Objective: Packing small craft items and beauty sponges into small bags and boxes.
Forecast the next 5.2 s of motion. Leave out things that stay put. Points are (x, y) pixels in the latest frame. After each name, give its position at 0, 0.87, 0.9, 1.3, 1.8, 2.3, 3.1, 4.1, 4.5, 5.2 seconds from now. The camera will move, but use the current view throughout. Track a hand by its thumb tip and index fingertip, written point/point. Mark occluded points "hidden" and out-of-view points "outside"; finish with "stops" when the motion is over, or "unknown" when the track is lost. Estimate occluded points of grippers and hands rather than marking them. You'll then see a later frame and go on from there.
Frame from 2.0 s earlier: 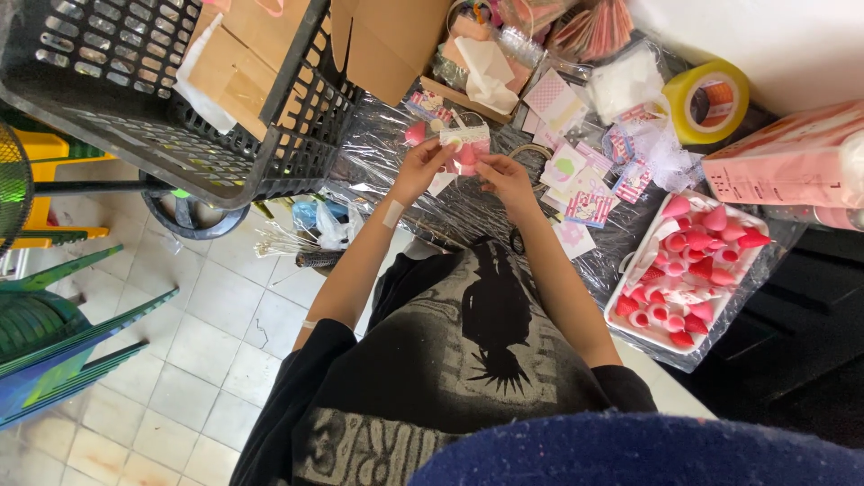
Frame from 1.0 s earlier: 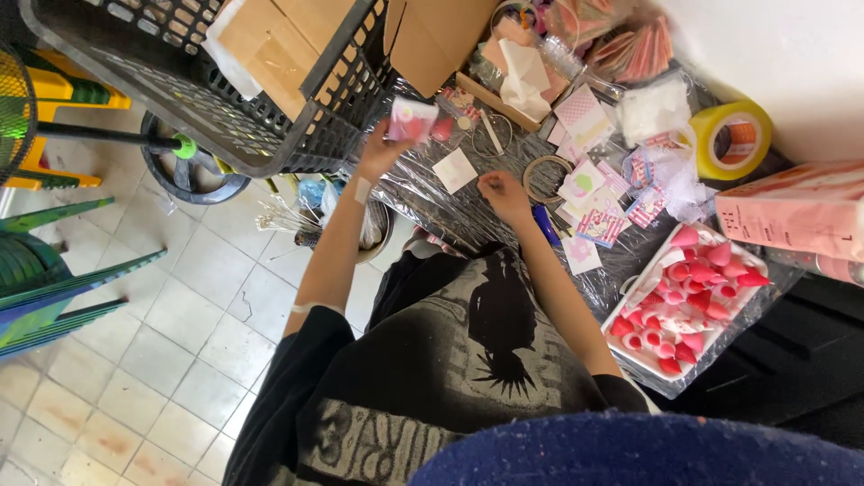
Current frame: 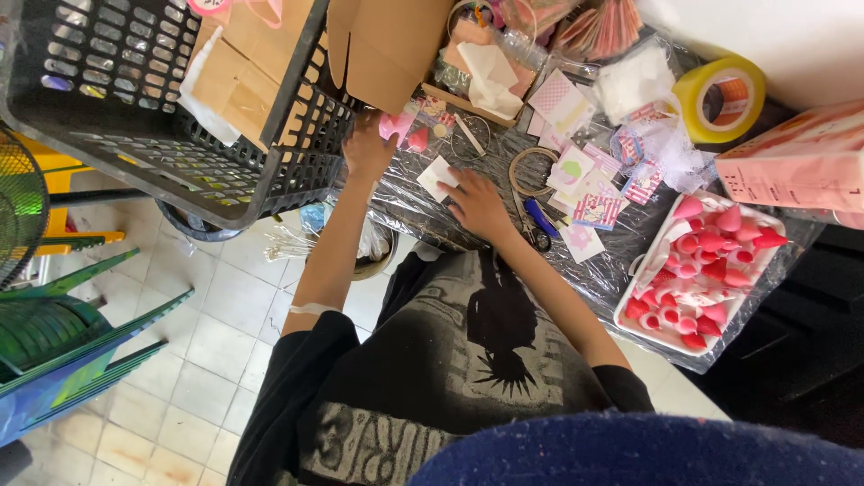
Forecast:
small packed bag with pink item and card: (396, 126) (460, 139) stops
white square card: (437, 178) (487, 189) (494, 190) (555, 178) (551, 183) (572, 175) (629, 188) stops
pink strawberry-shaped piece: (689, 207) (689, 207) (689, 207) (689, 207) (689, 207) (689, 207) (667, 180) (561, 198) (517, 196) (526, 200)
pink and yellow printed card: (582, 242) (582, 242) (582, 242) (683, 267) (692, 279) stops
left hand: (396, 135)/(379, 108) (478, 217)/(483, 190) (481, 217)/(487, 190) (549, 212)/(552, 184) (514, 181)/(519, 165) (553, 199)/(562, 184) (638, 193)/(665, 180) (557, 206)/(554, 184) (517, 206)/(515, 184) (520, 212)/(528, 188)
right hand: (453, 206)/(443, 183) (537, 241)/(543, 229) (546, 247)/(552, 234) (616, 252)/(622, 240) (608, 229)/(612, 213) (650, 225)/(661, 214) (732, 255)/(736, 246) (645, 222)/(643, 216) (574, 227)/(573, 221) (563, 232)/(562, 226)

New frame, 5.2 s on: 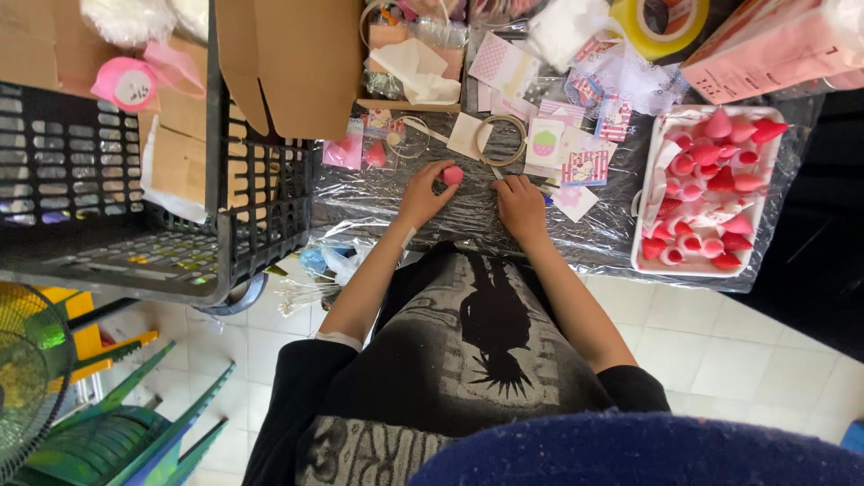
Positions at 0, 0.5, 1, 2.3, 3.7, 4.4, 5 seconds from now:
pink strawberry-shaped piece: (452, 175) (435, 174) (433, 176) (451, 176) (443, 176) stops
thin beige tape roll: (501, 139) (501, 139) (483, 158) (515, 138) (512, 141) (501, 140) (501, 140)
left hand: (454, 188)/(452, 163) (439, 186)/(438, 163) (433, 187)/(434, 165) (454, 187)/(457, 165) (503, 87)/(506, 83) (516, 55)/(516, 33) (523, 46)/(522, 47)
right hand: (499, 193)/(495, 188) (485, 186)/(483, 176) (484, 188)/(490, 179) (535, 155)/(542, 154) (554, 142)/(562, 135) (602, 123)/(626, 102) (575, 81)/(576, 67)

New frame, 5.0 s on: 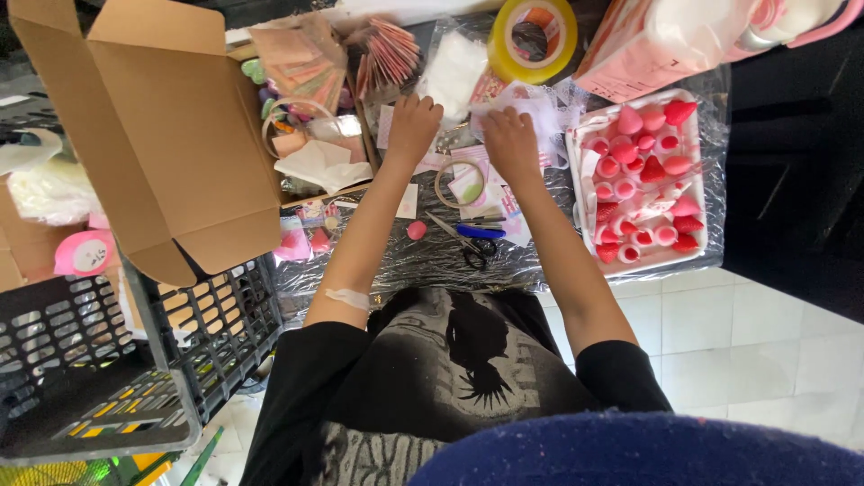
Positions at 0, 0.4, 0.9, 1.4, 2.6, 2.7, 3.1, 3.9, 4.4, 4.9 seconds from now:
small clear plastic bag: hidden (444, 136) (415, 230) (415, 262) (414, 271) (408, 272) (396, 272) (403, 278) (398, 272) (400, 268)
pink and yellow printed card: (517, 231) (517, 231) (517, 231) (517, 231) (510, 240) (510, 238) (512, 241) (530, 231) (542, 239) (507, 249)
left hand: (433, 115)/(432, 116) (431, 129)/(433, 125) (388, 223)/(391, 212) (392, 251)/(397, 248) (401, 279)/(398, 267) (399, 278)/(396, 267) (390, 274)/(391, 273) (396, 279)/(398, 278) (394, 276)/(395, 273) (396, 268)/(397, 266)
right hand: (489, 131)/(485, 119) (490, 137)/(489, 119) (439, 219)/(436, 215) (441, 257)/(441, 255) (506, 243)/(530, 222) (513, 239)/(535, 219) (528, 237)/(532, 229) (548, 222)/(558, 207) (557, 215)/(570, 206) (516, 222)/(522, 208)

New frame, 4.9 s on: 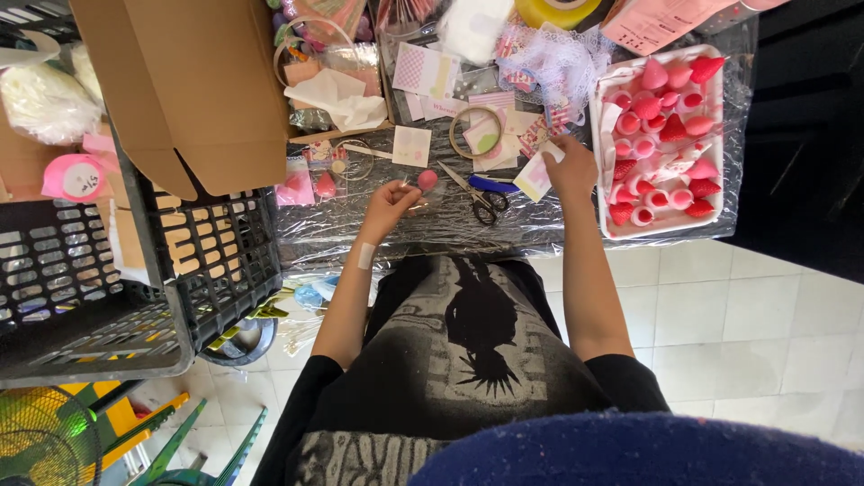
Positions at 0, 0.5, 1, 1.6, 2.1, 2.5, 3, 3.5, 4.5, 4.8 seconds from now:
thin beige tape roll: (477, 131) (474, 133) (504, 100) stops
small clear plastic bag: (421, 194) (442, 203) (440, 197) (444, 178) (447, 179) (443, 177) (446, 179) (441, 178) stops
pink and yellow printed card: (539, 173) (555, 168) (555, 168) (532, 165) (447, 184) (440, 182) (443, 183) (440, 181) (433, 177) (432, 179)
left hand: (417, 193)/(418, 193) (437, 197)/(435, 193) (429, 201)/(429, 198) (424, 173)/(434, 168) (444, 175)/(451, 164) (437, 175)/(439, 161) (441, 181)/(440, 168) (437, 177)/(437, 166) (428, 166)/(417, 157) (428, 167)/(421, 156)
right hand: (545, 155)/(554, 141) (505, 155)/(500, 130) (524, 133)/(527, 108) (555, 156)/(562, 146) (456, 167)/(462, 153) (456, 170)/(461, 147) (459, 165)/(465, 159) (459, 166)/(461, 161) (457, 156)/(449, 163) (457, 157)/(448, 162)

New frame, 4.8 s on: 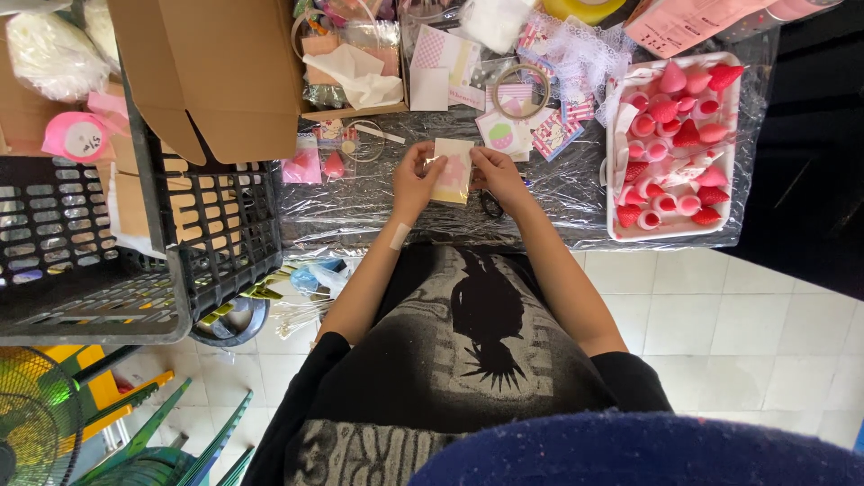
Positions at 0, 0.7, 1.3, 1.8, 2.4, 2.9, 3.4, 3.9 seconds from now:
pink and yellow printed card: (452, 170) (454, 169) (481, 170) (469, 173) (464, 167) stops
left hand: (444, 159)/(437, 147) (442, 160)/(436, 153) (437, 159)/(441, 151) (457, 163)/(459, 154) (457, 165)/(458, 149) (456, 163)/(457, 147) (454, 160)/(454, 144) (447, 163)/(449, 149)
right hand: (474, 151)/(464, 156) (476, 149)/(464, 155) (499, 151)/(491, 155) (480, 156)/(477, 156) (471, 158)/(481, 142) (473, 153)/(477, 151) stops

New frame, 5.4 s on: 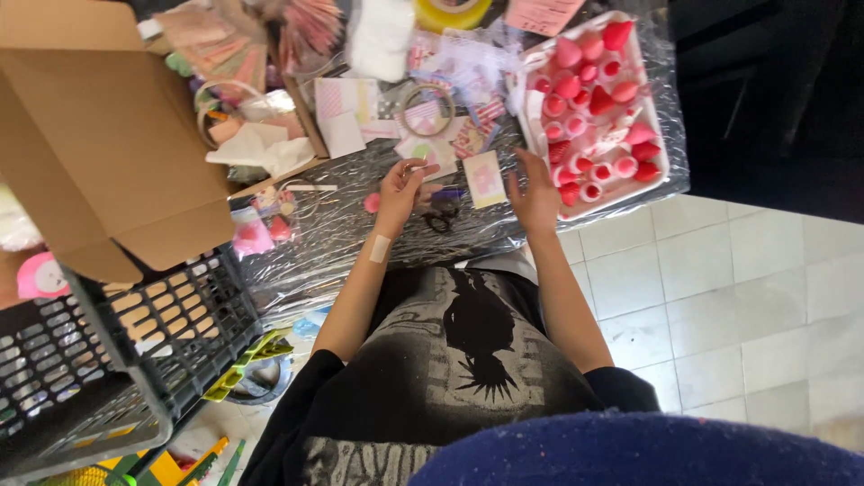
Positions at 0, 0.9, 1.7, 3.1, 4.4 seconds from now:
small clear plastic bag: (431, 180) (497, 149) (384, 171) (380, 176) (407, 166)
hollow pink piece with red inside: (559, 153) (607, 131) (406, 139) (544, 120) (592, 76)
left hand: (419, 170)/(424, 162) (492, 138)/(497, 133) (369, 165)/(379, 161) (371, 167)/(375, 156) (402, 159)/(411, 155)
right hand: (511, 171)/(523, 149) (588, 149)/(607, 118) (399, 149)/(395, 125) (527, 116)/(546, 102) (579, 72)/(583, 75)

